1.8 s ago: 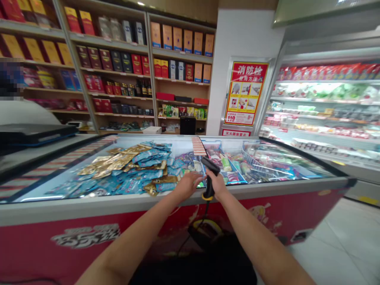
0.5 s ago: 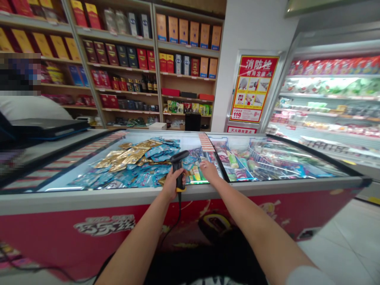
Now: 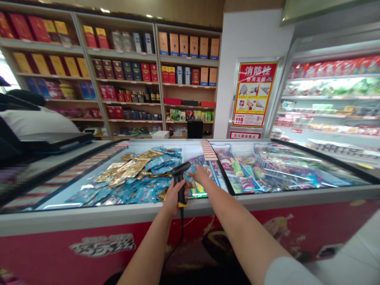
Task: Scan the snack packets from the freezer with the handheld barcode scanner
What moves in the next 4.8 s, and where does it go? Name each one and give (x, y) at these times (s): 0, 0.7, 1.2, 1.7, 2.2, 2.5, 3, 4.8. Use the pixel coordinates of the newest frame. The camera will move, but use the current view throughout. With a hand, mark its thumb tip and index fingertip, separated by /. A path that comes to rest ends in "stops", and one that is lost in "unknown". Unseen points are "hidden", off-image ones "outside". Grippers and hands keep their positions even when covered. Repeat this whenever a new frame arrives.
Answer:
black and yellow barcode scanner: (180, 180) (182, 181) (182, 181) (182, 182) (182, 181) (183, 180) (188, 183) (169, 180)
blue snack packet: (192, 169) (192, 173) (196, 173) (199, 167) (215, 169) (212, 168) (210, 168) (221, 172)
left hand: (186, 181)/(183, 181) (187, 181)/(185, 182) (187, 181)/(184, 181) (188, 183)/(184, 183) (186, 180)/(188, 185) (188, 180)/(188, 182) (191, 182)/(192, 185) (171, 178)/(175, 180)
right hand: (188, 173)/(194, 167) (195, 175)/(195, 172) (197, 177)/(200, 169) (206, 177)/(204, 176) (218, 175)/(212, 171) (214, 173)/(211, 168) (216, 173)/(214, 172) (210, 172)/(209, 175)

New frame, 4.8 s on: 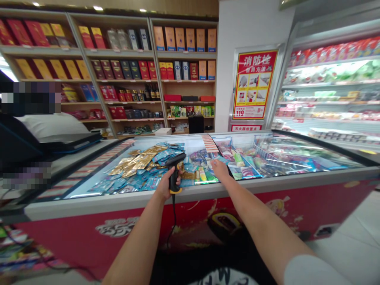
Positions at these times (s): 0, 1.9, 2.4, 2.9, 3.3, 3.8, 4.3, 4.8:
black and yellow barcode scanner: (175, 169) (189, 171) stops
gold snack packet: (188, 176) (204, 168) (203, 169) (217, 164) (222, 168) stops
blue snack packet: hidden hidden hidden hidden hidden (199, 175) (200, 168) (203, 166)
left hand: (176, 168)/(180, 170) (192, 168)/(192, 174) stops
right hand: (212, 163)/(211, 165) (211, 167)/(210, 161) (212, 167)/(210, 162) (216, 166)/(218, 158) (209, 169)/(205, 167) (200, 174)/(199, 174) (201, 173)/(203, 170) (210, 167)/(209, 164)

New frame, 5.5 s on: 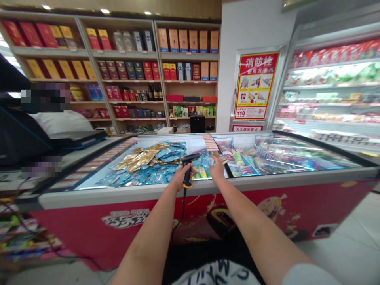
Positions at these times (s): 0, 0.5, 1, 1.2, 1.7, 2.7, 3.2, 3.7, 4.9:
blue snack packet: (207, 161) (207, 160) (210, 159) (210, 158) (210, 158) hidden hidden (221, 160) (221, 160)
right hand: (212, 165)/(210, 157) (208, 166)/(207, 165) (214, 161)/(214, 158) (213, 162)/(214, 158) (211, 164)/(211, 163) unknown

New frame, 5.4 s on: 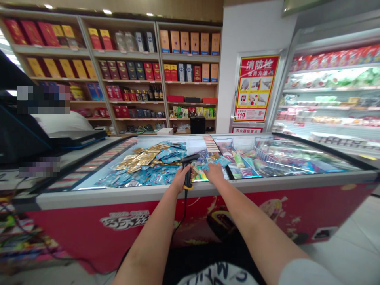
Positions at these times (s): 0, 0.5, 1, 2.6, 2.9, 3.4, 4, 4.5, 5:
blue snack packet: (205, 166) (206, 167) (209, 164) hidden (213, 161) (222, 165) stops
gold snack packet: hidden hidden hidden hidden (195, 172) (197, 171) (195, 169) (197, 169) (204, 166)
right hand: (204, 170)/(208, 166) (203, 169)/(210, 164) (213, 167)/(215, 161) unknown

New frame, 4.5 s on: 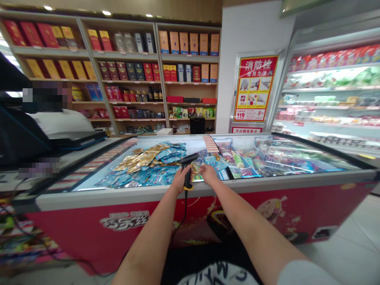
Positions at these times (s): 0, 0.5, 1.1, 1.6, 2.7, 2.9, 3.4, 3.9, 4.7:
black and yellow barcode scanner: (188, 167) (188, 168) (187, 167) (187, 167) (178, 167) (174, 168) stops
gold snack packet: (197, 169) (203, 166) (206, 162) (209, 161) (213, 160) (209, 159) (217, 157) stops
left hand: (191, 165)/(192, 169) (192, 166)/(192, 169) (191, 166)/(191, 170) (191, 166)/(192, 169) (182, 165)/(183, 169) (177, 165)/(180, 169) stops
right hand: (201, 172)/(199, 169) (213, 163)/(211, 161) (207, 162)/(208, 161) (211, 164)/(210, 167) (217, 162)/(218, 159) (215, 161)/(214, 160) (205, 166)/(205, 166) (194, 164)/(192, 164) (188, 163)/(188, 165)

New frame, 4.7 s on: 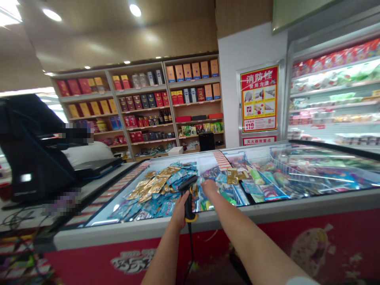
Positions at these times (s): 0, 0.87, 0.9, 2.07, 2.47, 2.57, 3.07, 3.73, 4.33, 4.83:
black and yellow barcode scanner: (188, 195) (189, 194) (189, 194) (191, 195) (191, 194) (191, 194) (190, 193) (191, 196) (179, 192) (187, 191)
blue snack packet: (200, 182) (212, 176) (213, 176) (220, 179) (221, 177) (222, 178) (223, 176) (223, 178) (223, 178) hidden
blue snack packet: hidden hidden hidden hidden hidden hidden hidden hidden (201, 180) (214, 178)
left hand: (190, 191)/(193, 195) (191, 191)/(195, 196) (191, 191)/(195, 197) (195, 192)/(196, 196) (193, 191)/(195, 195) (193, 191)/(195, 194) (193, 191)/(194, 195) (193, 193)/(195, 195) (181, 190)/(185, 193) (189, 189)/(192, 189)
right hand: (202, 184)/(202, 186) (217, 177)/(214, 177) (218, 178)/(215, 178) (223, 183)/(222, 179) (222, 183)/(222, 178) (222, 183)/(222, 178) (219, 185)/(217, 184) (213, 189)/(210, 189) (203, 180)/(205, 182) (220, 181)/(218, 180)

